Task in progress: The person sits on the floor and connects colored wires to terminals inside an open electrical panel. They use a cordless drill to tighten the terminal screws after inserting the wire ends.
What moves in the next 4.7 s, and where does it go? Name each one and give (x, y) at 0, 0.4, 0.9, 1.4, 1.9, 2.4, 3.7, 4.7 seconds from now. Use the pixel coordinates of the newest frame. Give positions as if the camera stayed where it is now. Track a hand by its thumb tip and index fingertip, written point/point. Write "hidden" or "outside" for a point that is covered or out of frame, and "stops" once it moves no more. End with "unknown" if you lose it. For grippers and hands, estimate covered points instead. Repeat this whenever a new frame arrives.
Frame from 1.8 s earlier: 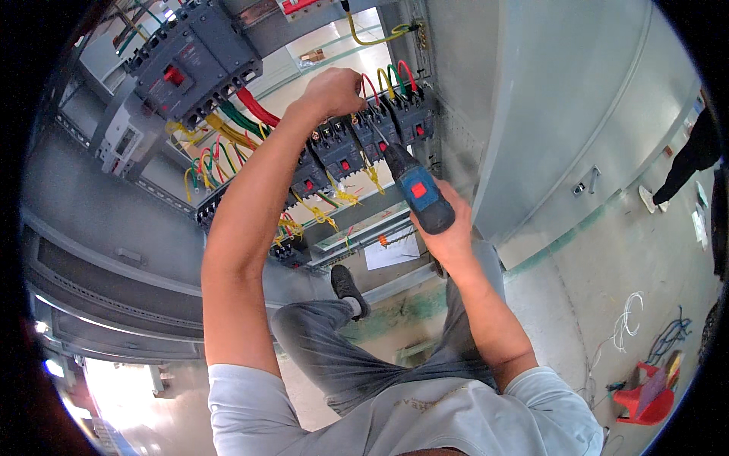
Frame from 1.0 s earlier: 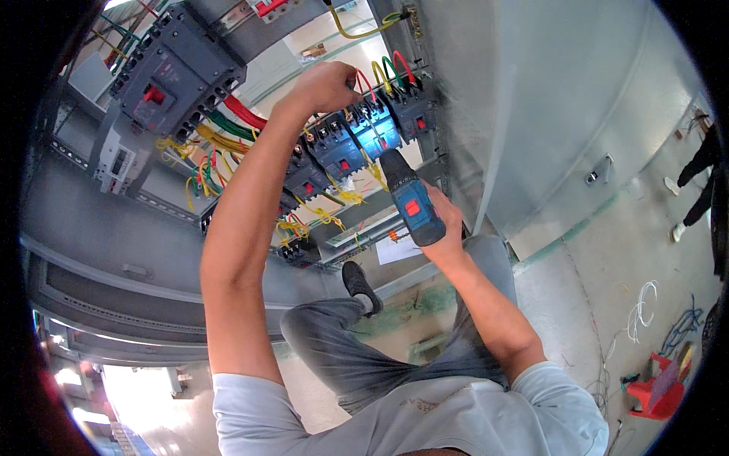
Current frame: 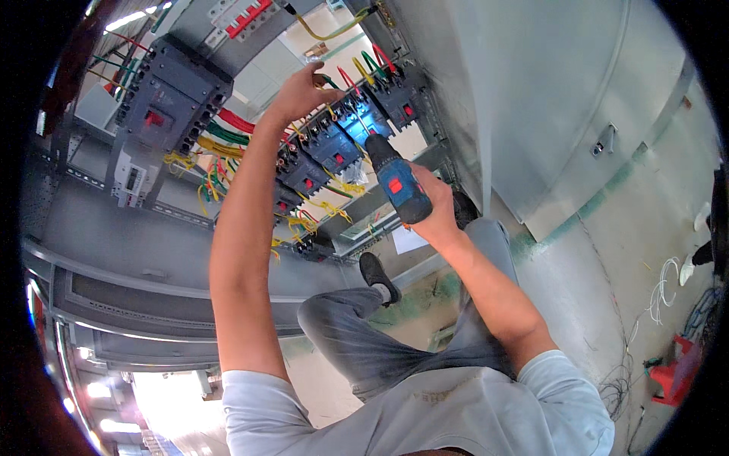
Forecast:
blue and black cordless drill: (395, 180) (402, 181) (406, 181) (412, 187) (396, 182) (397, 182) (408, 194) (403, 199)
yellow wire with ring terminal: (330, 111) (330, 111) (330, 111) (330, 111) (323, 107) (319, 101) (327, 99) hidden
left hand: (343, 93)/(323, 64) (354, 96)/(326, 91) (354, 93)/(334, 88) (330, 91)/(325, 80) (334, 102)/(339, 98) (335, 106)/(340, 101) (330, 102)/(330, 96) (343, 110)/(329, 93)
right hand: (397, 195)/(402, 163) (399, 197)/(407, 165) (400, 196)/(408, 164) (403, 200)/(413, 170) (386, 198)/(399, 166) (385, 202)/(396, 158) (396, 207)/(412, 163) (399, 211)/(408, 164)

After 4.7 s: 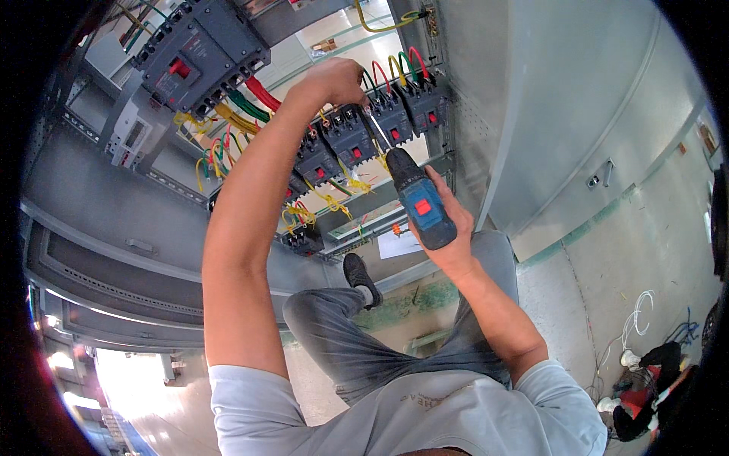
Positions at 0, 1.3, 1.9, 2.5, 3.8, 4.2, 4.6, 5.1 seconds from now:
blue and black cordless drill: (420, 201) (401, 188) (386, 158) (421, 184) (417, 190) (409, 186) stops
yellow wire with ring terminal: hidden hidden hidden (363, 100) (361, 88) (351, 80) stops
left hand: (365, 104)/(352, 85) (365, 103)/(353, 88) (364, 99)/(357, 84) (365, 95)/(353, 84) (356, 68)/(355, 71) (366, 99)/(339, 67) (364, 93)/(346, 82) (366, 96)/(344, 88)
right hand: (413, 212)/(432, 167) (409, 206)/(413, 147) (410, 174)/(391, 120) (417, 204)/(426, 169) (411, 201)/(418, 175) (405, 200)/(413, 170) stops

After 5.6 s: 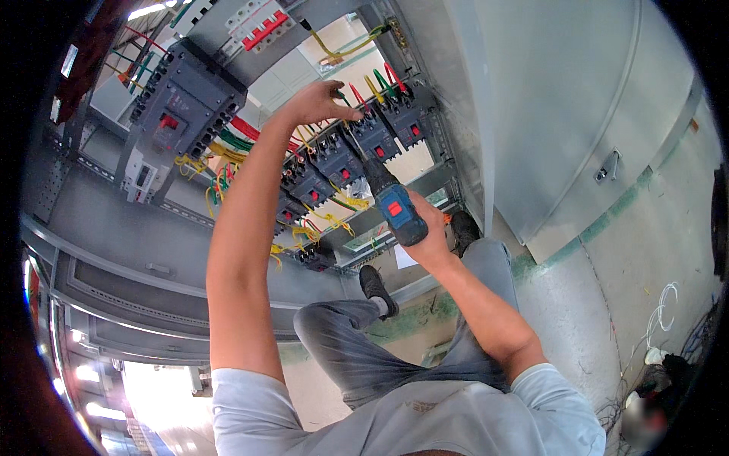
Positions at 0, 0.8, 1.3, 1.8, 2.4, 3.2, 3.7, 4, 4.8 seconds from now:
blue and black cordless drill: (394, 205) (416, 221) (417, 222) (414, 226) (429, 227) (425, 228) (421, 227) stops
left hand: (354, 117)/(337, 85) (338, 113)/(332, 114) (341, 73)/(349, 82) (361, 80)/(360, 99) (355, 71)/(351, 97) (349, 118)/(350, 98) (345, 112)/(326, 104) (343, 113)/(327, 111) (336, 102)/(336, 97)
right hand: (392, 220)/(398, 187) (411, 233)/(418, 199) (412, 239)/(420, 205) (411, 243)/(414, 205) (422, 243)/(424, 218) (414, 252)/(419, 219) stops

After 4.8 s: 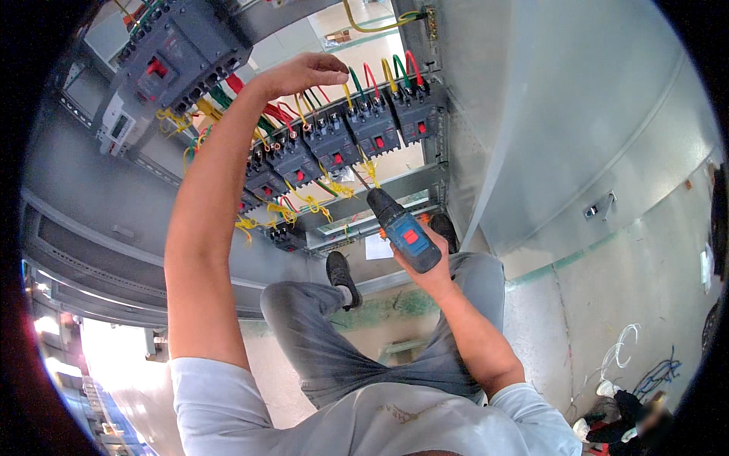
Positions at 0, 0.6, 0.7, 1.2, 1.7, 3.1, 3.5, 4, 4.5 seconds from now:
blue and black cordless drill: (406, 233) (388, 237) (387, 238) (395, 235) (379, 203) (380, 219) (377, 221) (382, 221) (385, 222)
left hand: (346, 79)/(346, 74) (363, 86)/(355, 68) (363, 86)/(355, 69) (332, 63)/(329, 51) (335, 93)/(333, 71) (332, 101)/(320, 91) (330, 103)/(321, 92) (332, 102)/(319, 91) (331, 109)/(320, 94)
right hand: (394, 254)/(403, 221) (382, 259)/(389, 224) (381, 259)/(387, 224) (382, 247)/(389, 228) (363, 223)/(380, 191) (364, 229)/(390, 188) stops

